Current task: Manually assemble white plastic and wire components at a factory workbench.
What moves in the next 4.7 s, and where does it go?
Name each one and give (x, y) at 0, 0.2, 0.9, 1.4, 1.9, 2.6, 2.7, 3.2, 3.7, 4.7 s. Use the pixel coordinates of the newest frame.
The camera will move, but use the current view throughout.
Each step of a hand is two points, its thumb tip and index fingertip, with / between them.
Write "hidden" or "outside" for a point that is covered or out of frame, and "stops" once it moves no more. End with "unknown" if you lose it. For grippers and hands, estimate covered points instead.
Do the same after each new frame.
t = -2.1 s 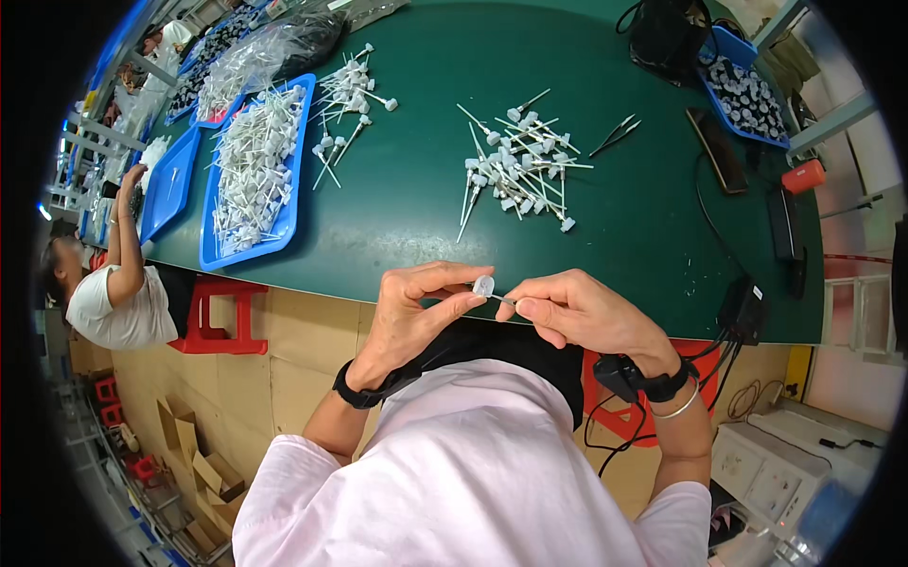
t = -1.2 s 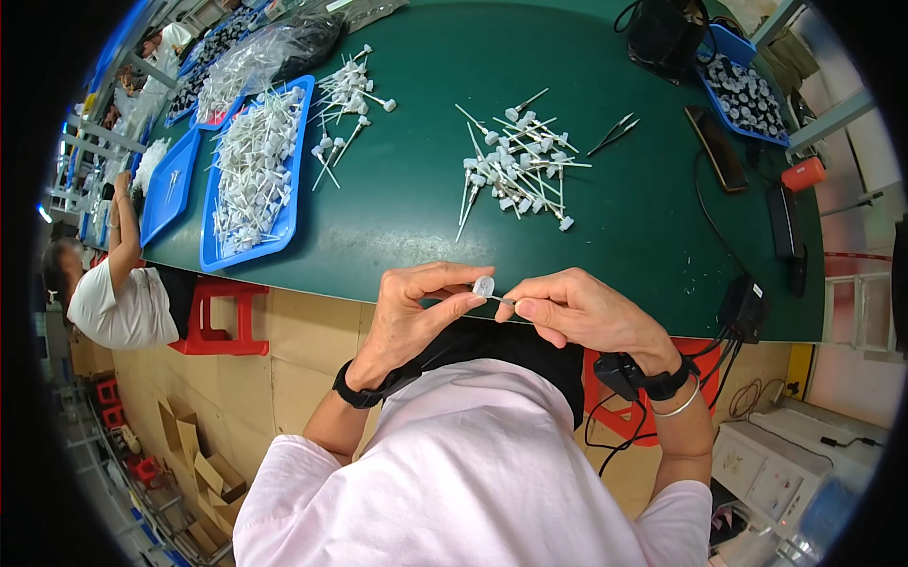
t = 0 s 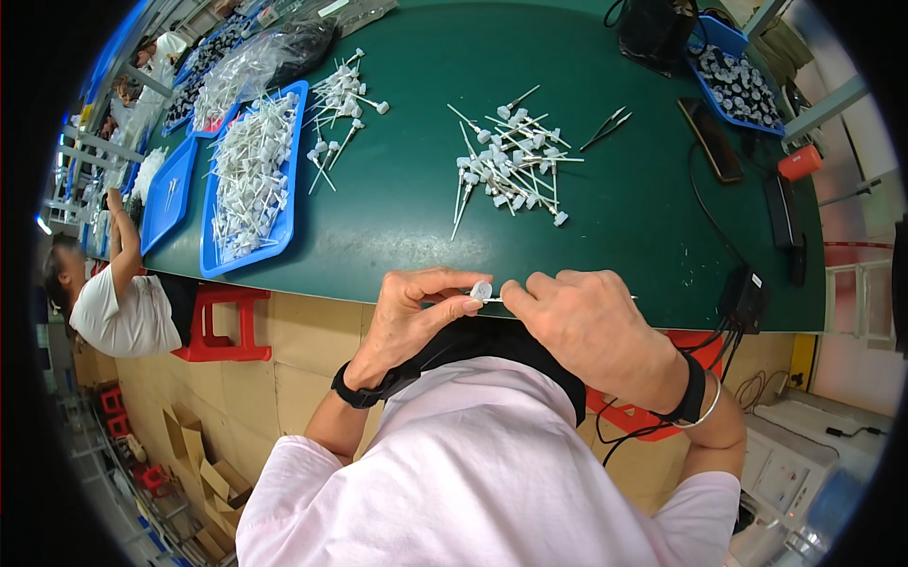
right hand: (537, 315)/(530, 300) (538, 315)/(526, 296) (541, 319)/(534, 300) (538, 309)/(540, 303) (520, 307)/(513, 317) (518, 302)/(514, 319) (519, 303)/(513, 320) (520, 303)/(515, 320) (520, 306)/(516, 322) (531, 324)/(533, 313)

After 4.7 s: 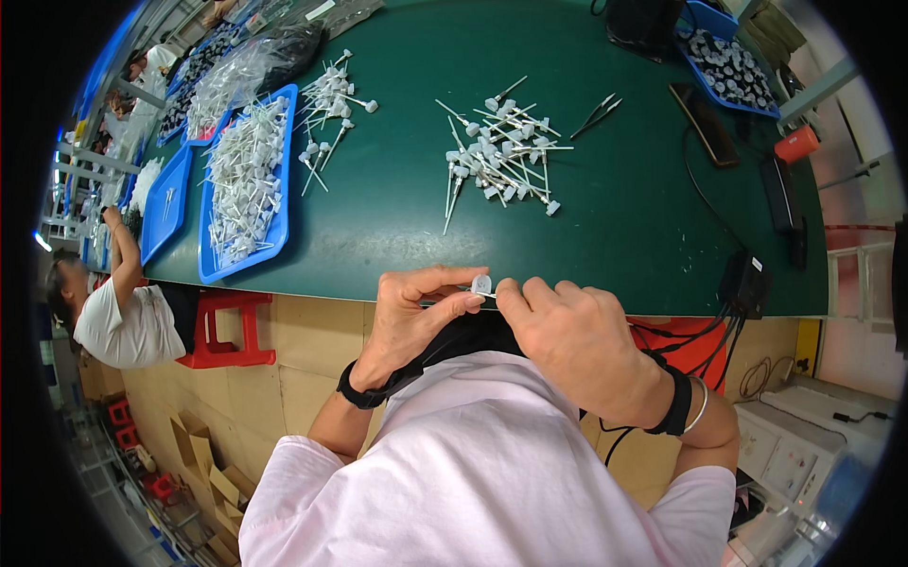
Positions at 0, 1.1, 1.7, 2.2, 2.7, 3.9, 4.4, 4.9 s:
left hand: (475, 301)/(479, 271) (475, 296)/(483, 269) (476, 294)/(481, 265) (475, 293)/(478, 265) (478, 291)/(481, 265) (470, 283)/(472, 258) stops
right hand: (526, 315)/(527, 304) (533, 318)/(527, 296) (525, 312)/(528, 302) (516, 302)/(524, 300) (527, 308)/(527, 297) (522, 300)/(527, 294) (534, 299)/(530, 285) (535, 298)/(531, 284)

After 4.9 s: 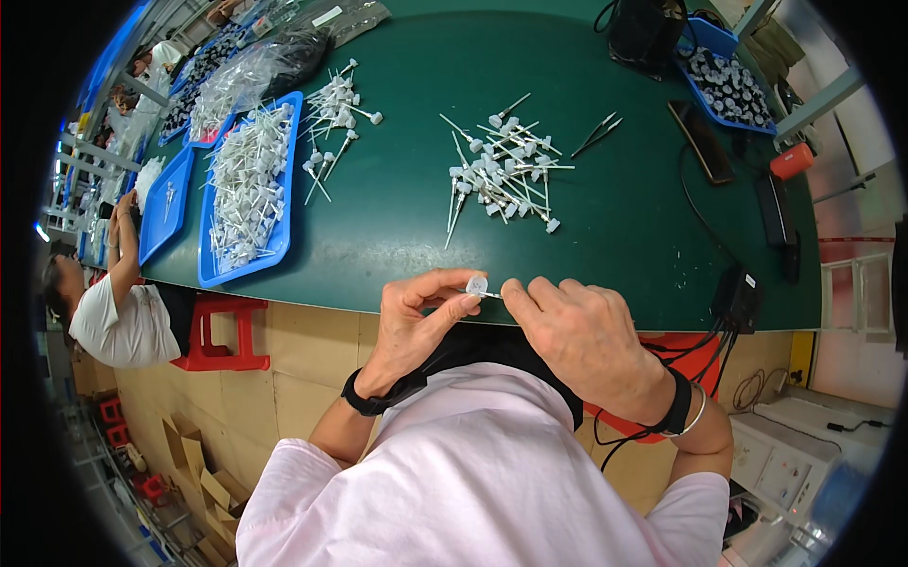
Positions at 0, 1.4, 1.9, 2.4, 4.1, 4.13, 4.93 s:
white plastic component with wire stem: hidden hidden hidden hidden (427, 266) (431, 265) (413, 245)
dark metal tweezers: (504, 296) (565, 260) (584, 243) (602, 228) (604, 222) (606, 223) (596, 215)
left hand: (473, 297)/(479, 277) (262, 229)/(243, 205) (392, 174)/(396, 163) (457, 149)/(468, 139) (433, 269)/(422, 270) (437, 270)/(425, 271) (421, 251)/(418, 248)
right hand: (533, 313)/(530, 300) (580, 268)/(576, 255) (591, 255)/(591, 245) (593, 240)/(596, 235) (564, 237)/(570, 209) (565, 237)/(569, 213) (632, 183)/(632, 162)

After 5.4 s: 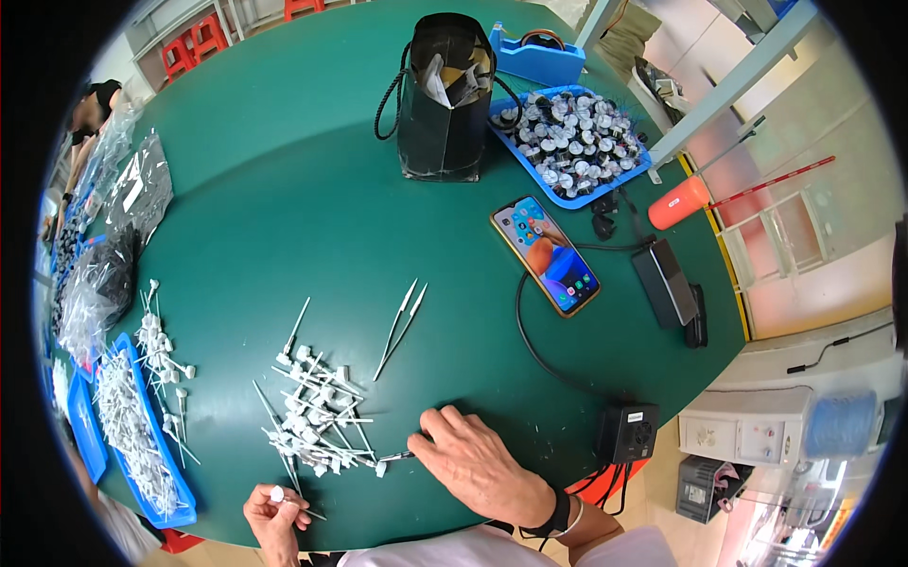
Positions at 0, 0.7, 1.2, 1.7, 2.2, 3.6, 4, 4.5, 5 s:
white plastic component with wire stem: (278, 495) (279, 499) (294, 513) (297, 538) (307, 544) (319, 537) stops
dark metal tweezers: (413, 455) (413, 455) (403, 437) (421, 445) (415, 464) stops
white-tipped tweezers: (399, 329) (399, 329) (399, 329) (399, 329) (433, 297) (330, 566) (333, 561) stops
left hand: (287, 495)/(282, 494) (266, 498)/(281, 496) (295, 522)/(297, 508) (303, 547)/(296, 530) (310, 553)/(304, 536) (328, 547)/(314, 529) stops
right hand: (432, 460)/(425, 445) (422, 451)/(420, 445) (427, 419)/(430, 410) (423, 387)/(438, 362) (419, 257)/(439, 266) (338, 558)/(347, 551) (339, 552)/(351, 547) (340, 552)/(350, 545) (337, 550)/(353, 560)

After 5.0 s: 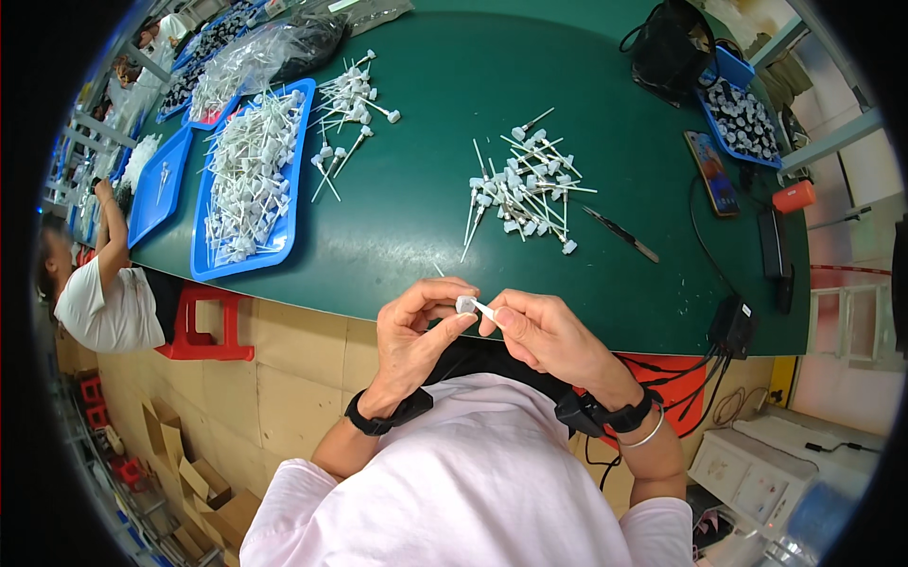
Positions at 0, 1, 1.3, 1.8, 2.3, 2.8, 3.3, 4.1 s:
white plastic component with wire stem: (465, 303) (452, 295) (456, 295) (464, 295) (461, 297) (466, 292) stops
white-tipped tweezers: (497, 318) (516, 307) (497, 314) (502, 317) (503, 319) (504, 316) (496, 306) (493, 308)
left hand: (469, 319)/(466, 293) (446, 301)/(454, 278) (441, 289)/(454, 285) (448, 280)/(458, 278) (448, 285)/(453, 283) (452, 283)/(461, 275) (445, 284)/(458, 265) (453, 288)/(461, 273)
right hand: (494, 307)/(490, 338) (508, 317)/(496, 292) (491, 320)/(486, 301) (494, 320)/(489, 310) (498, 322)/(493, 317) (494, 318)/(492, 313) (489, 317)/(493, 291) (509, 322)/(496, 295)

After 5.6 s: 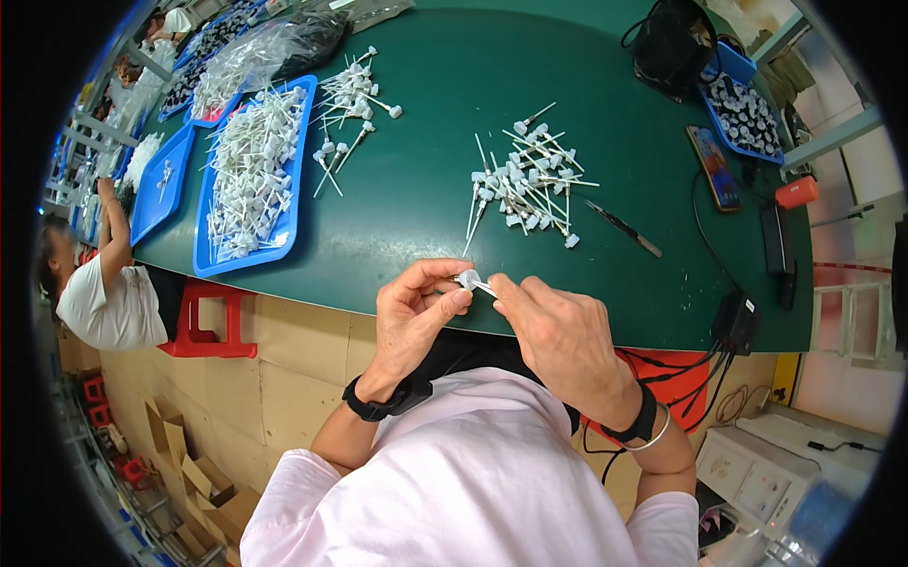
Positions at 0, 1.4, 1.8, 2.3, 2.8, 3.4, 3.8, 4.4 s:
right hand: (507, 306)/(505, 288) (506, 304)/(510, 322) (504, 306)/(509, 322) (503, 305)/(497, 320) (505, 305)/(507, 324) (506, 305)/(504, 324) (503, 309)/(490, 303) (502, 305)/(496, 321)

